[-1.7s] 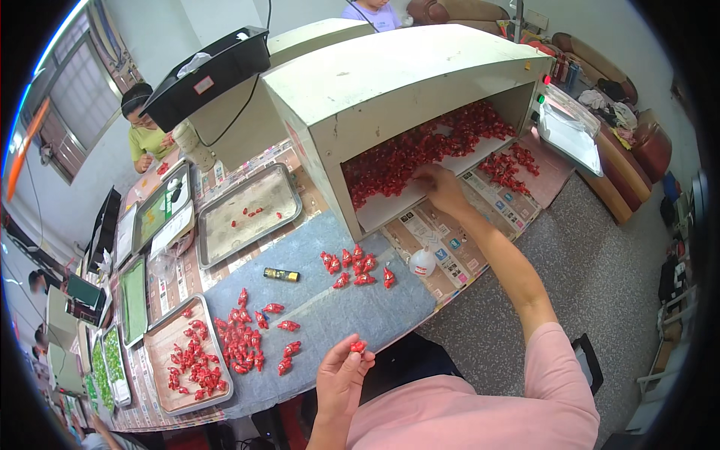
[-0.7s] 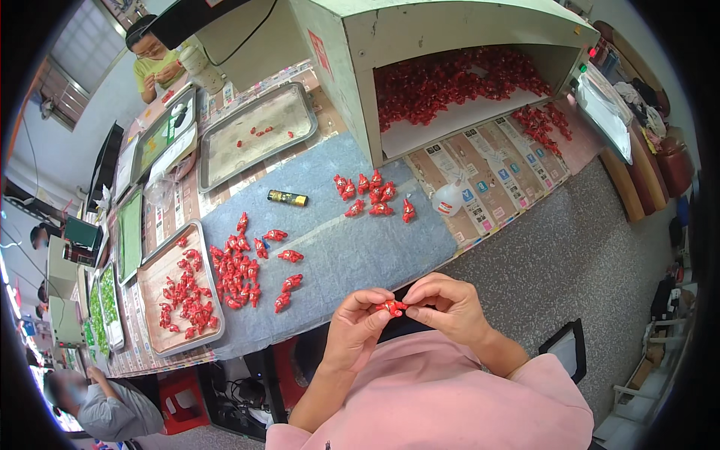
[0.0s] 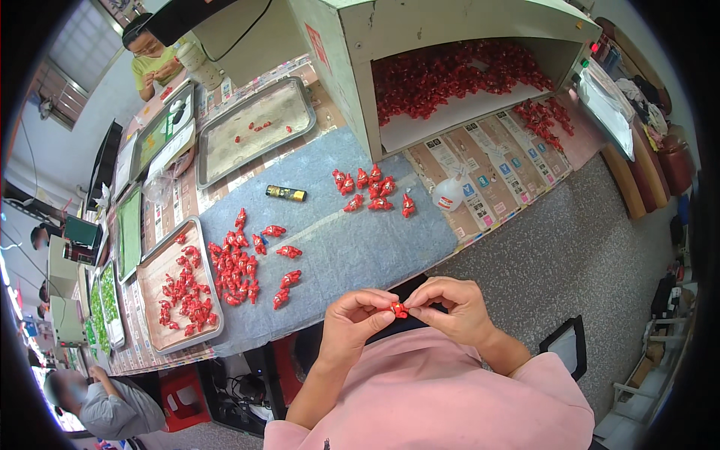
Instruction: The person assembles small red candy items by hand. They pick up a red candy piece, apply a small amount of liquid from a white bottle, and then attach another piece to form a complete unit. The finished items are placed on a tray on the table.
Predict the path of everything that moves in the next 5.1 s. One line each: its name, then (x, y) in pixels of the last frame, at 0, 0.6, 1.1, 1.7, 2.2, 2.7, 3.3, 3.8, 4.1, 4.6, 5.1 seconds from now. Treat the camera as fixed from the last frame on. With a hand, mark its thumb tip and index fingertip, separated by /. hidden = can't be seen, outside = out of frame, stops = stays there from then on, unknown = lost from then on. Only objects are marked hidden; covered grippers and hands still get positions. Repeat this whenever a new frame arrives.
white squeeze bottle: (448, 195) (448, 195) (448, 195) (448, 195) (448, 195) (448, 195) (448, 194) (457, 264) (449, 288) stops
red candy body with gold markings: (396, 308) (399, 309) (392, 309) (397, 315) (349, 272) (318, 263) (311, 266) stops
red candy body with gold markings: (354, 202) (354, 202) (354, 202) (354, 202) (354, 202) (354, 202) (361, 213) (380, 279) (377, 283) stops
small red candy tip: (403, 313) (406, 314) (402, 314) (402, 316) (356, 273) hidden hidden (320, 260) stops
left hand: (391, 316)/(385, 306) (394, 320)/(390, 309) (392, 319)/(390, 304) (391, 323)/(389, 315) (347, 284)/(343, 272) (316, 259)/(312, 251) (364, 217)/(362, 208) (387, 289)/(381, 273) (382, 293)/(375, 275) stops
right hand: (415, 311)/(411, 302) (415, 314)/(414, 308) (412, 316)/(414, 315) (409, 320)/(411, 311) (420, 296)/(418, 285) (450, 267)/(448, 258) (442, 207)/(455, 179) (446, 280)/(457, 240) (431, 301)/(451, 270) (426, 305)/(444, 279) (428, 305)/(447, 279)

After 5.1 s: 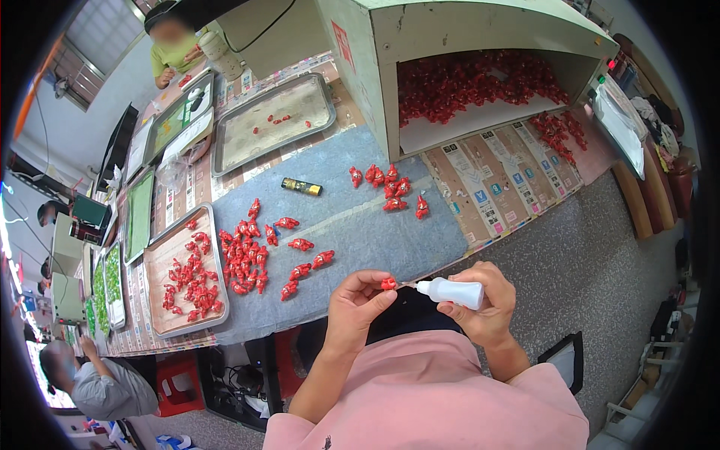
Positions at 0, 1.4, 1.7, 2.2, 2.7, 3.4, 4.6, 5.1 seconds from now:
white squeeze bottle: (454, 292) (457, 295) (474, 228) (462, 197) stops
red candy body with gold markings: (388, 283) (389, 287) (389, 284) (385, 284) (380, 287) (390, 291) (412, 306) (415, 312)
small red candy tip: hidden hidden hidden hidden hidden (502, 197) (420, 309) (423, 315)
left hand: (393, 294)/(386, 278) (393, 297)/(387, 280) (392, 296)/(387, 280) (386, 294)/(383, 277) (382, 297)/(379, 278) (377, 292)/(382, 280) (406, 314)/(403, 301) (409, 319)/(406, 306)
right hand: (435, 306)/(456, 281) (439, 307)/(461, 281) (462, 235)/(477, 215) (476, 198)/(476, 174) (448, 125)/(447, 120) (504, 198)/(499, 193) (425, 310)/(430, 297) (424, 317)/(434, 307)

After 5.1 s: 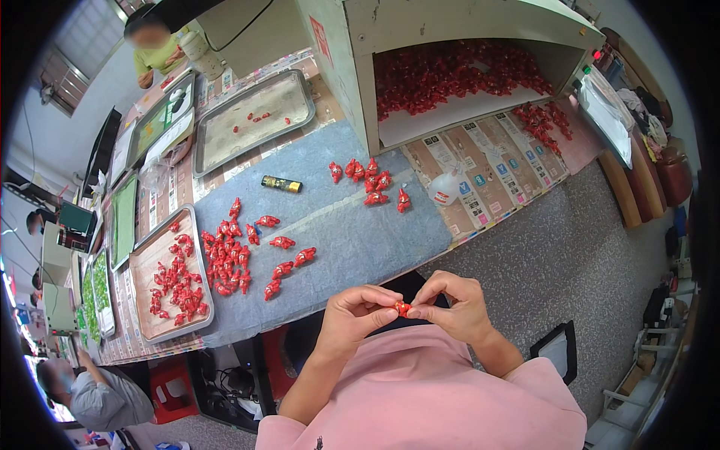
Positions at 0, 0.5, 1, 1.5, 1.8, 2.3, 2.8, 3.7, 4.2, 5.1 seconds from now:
red candy body with gold markings: (401, 307) (403, 313) (394, 308) (395, 314) (394, 314) (390, 307) (347, 303) (319, 317) (333, 304) (354, 289)
small red candy tip: (408, 310) (410, 319) (403, 310) (401, 316) (401, 316) (376, 239) stops
left hand: (394, 315)/(391, 302) (395, 319)/(394, 308) (391, 318)/(385, 302) (391, 322)/(392, 309) (391, 324)/(389, 307) (391, 319)/(383, 302) (343, 315)/(331, 296) (317, 328)/(304, 310) (330, 316)/(319, 297) (348, 298)/(340, 279)
right hand: (410, 312)/(419, 302) (410, 324)/(419, 300) (409, 314)/(410, 304) (407, 317)/(408, 310) (407, 319)/(408, 310) (406, 319)/(405, 310) (380, 304)/(373, 289) (365, 324)/(359, 321) (384, 236)/(377, 225) (446, 120)/(443, 114)

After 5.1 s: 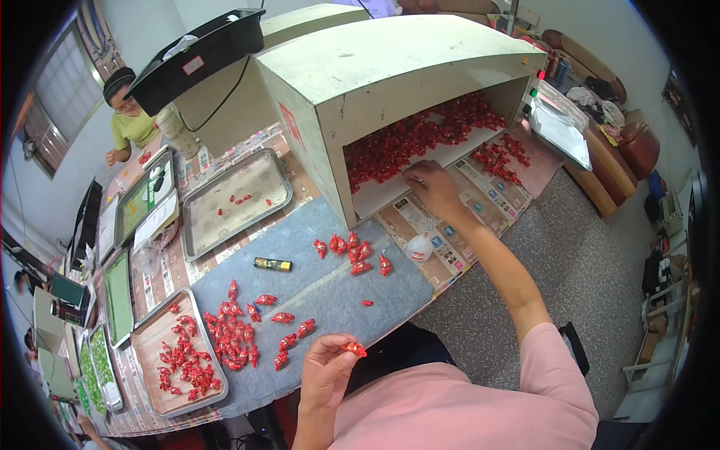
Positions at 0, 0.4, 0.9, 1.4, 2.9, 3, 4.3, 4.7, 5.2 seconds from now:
red candy body with gold markings: (356, 349) (351, 349) (345, 347) (362, 346) (380, 354) (380, 354) (375, 350) (301, 301) (291, 294)
small red candy tip: hidden hidden (419, 175) (399, 338) (387, 356) (387, 356) (386, 350) (312, 302) (300, 297)
left hand: (351, 358)/(342, 342) (347, 359)/(338, 343) (343, 357)/(334, 341) (360, 354)/(353, 339) (379, 362)/(375, 349) (378, 362)/(375, 349) (373, 354)/(369, 342) (307, 309)/(302, 299) (284, 295)/(285, 283)
right hand: (411, 181)/(407, 175) (403, 176)/(402, 170) (420, 179)/(421, 175) (406, 342)/(402, 336) (399, 354)/(393, 352) (399, 354)/(393, 352) (393, 349)/(387, 340) (402, 348)/(395, 342) (411, 341)/(405, 336)

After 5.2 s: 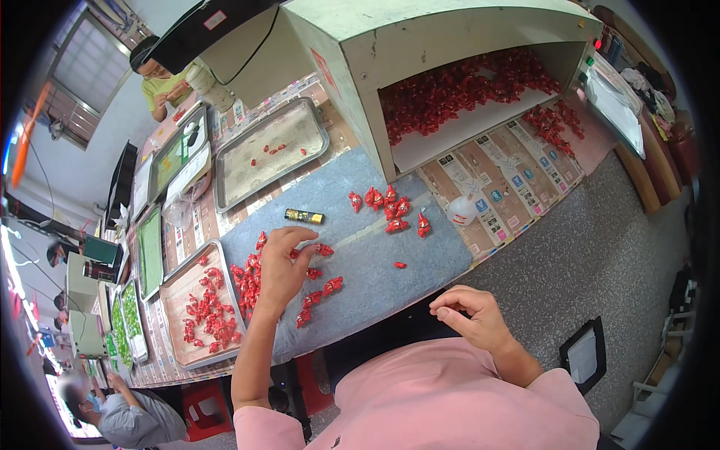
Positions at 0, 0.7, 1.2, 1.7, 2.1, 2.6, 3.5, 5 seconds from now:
red candy body with gold markings: (321, 249) (322, 254) (351, 297) (388, 314) (380, 307) (398, 309) (411, 319) (415, 325)
small red candy tip: hidden hidden hidden hidden hidden (457, 288) (422, 320) (424, 326)
left hand: (313, 249)/(314, 237) (323, 261)/(321, 249) (356, 307)/(347, 291) (387, 324)/(383, 306) (379, 320)/(371, 304) (394, 320)/(391, 304) (410, 328)/(409, 312) (412, 332)/(413, 320)
right hand: (440, 312)/(435, 306) (438, 310)/(433, 303) (499, 176)/(496, 168) (443, 125)/(434, 115) (456, 115)/(453, 103) (461, 292)/(460, 283) (428, 320)/(427, 312) (427, 328)/(431, 321)

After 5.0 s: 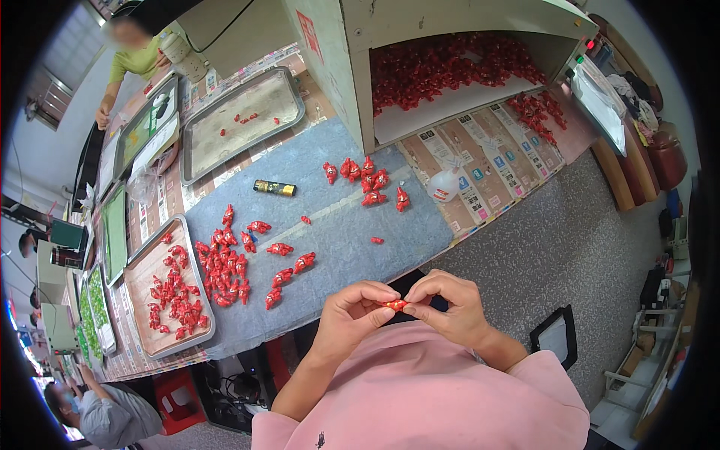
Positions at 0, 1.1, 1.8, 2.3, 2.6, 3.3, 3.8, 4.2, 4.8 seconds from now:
red candy body with gold markings: (395, 305) (388, 307) (385, 307) (350, 283) (279, 234) (283, 236) (282, 237) (284, 237) (294, 255)
small red candy tip: (404, 306) (397, 308) (395, 306) (357, 282) (289, 233) (290, 235) (289, 235) (290, 234) (306, 251)
left hand: (391, 313)/(392, 300) (387, 316)/(386, 299) (382, 315)/(380, 299) (349, 293)/(346, 281) (280, 240)/(276, 227) (271, 233)/(273, 220) (273, 240)/(274, 231) (278, 247)/(276, 234) (297, 262)/(291, 245)
right hand: (407, 308)/(412, 300) (400, 311)/(400, 300) (402, 309)/(398, 298) (408, 303)/(405, 292) (409, 304)/(405, 296) (417, 299)/(414, 289) (420, 301)/(418, 293) (378, 292)/(375, 281) (320, 250)/(315, 239)

